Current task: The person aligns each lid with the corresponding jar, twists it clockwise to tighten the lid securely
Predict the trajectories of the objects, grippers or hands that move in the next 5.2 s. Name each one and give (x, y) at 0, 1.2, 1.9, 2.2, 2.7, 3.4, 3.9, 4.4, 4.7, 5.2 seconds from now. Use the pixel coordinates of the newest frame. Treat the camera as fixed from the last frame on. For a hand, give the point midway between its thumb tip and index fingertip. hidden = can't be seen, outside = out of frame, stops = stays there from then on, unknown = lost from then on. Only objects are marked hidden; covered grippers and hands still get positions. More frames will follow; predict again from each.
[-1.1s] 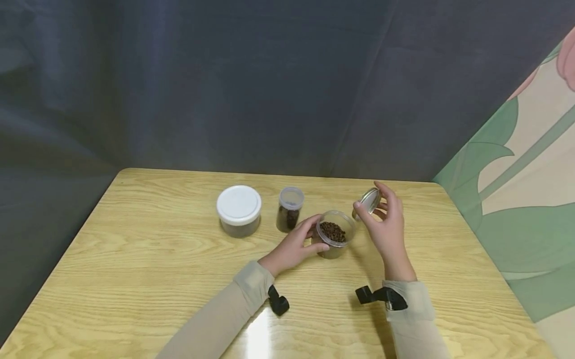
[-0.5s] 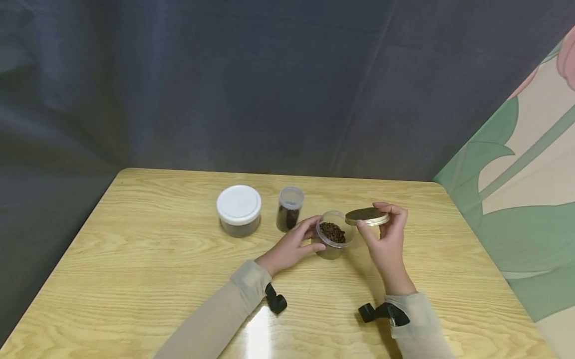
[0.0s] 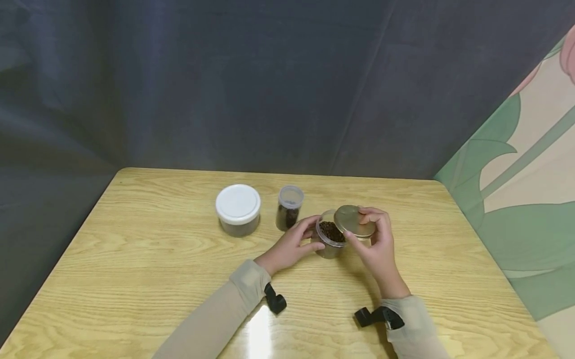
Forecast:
gold metal lid: (355, 221) (337, 226) stops
right hand: (360, 228) (349, 226) (348, 226) (347, 226) (347, 228) (352, 226) (353, 225) (354, 224) (353, 227) (357, 223)

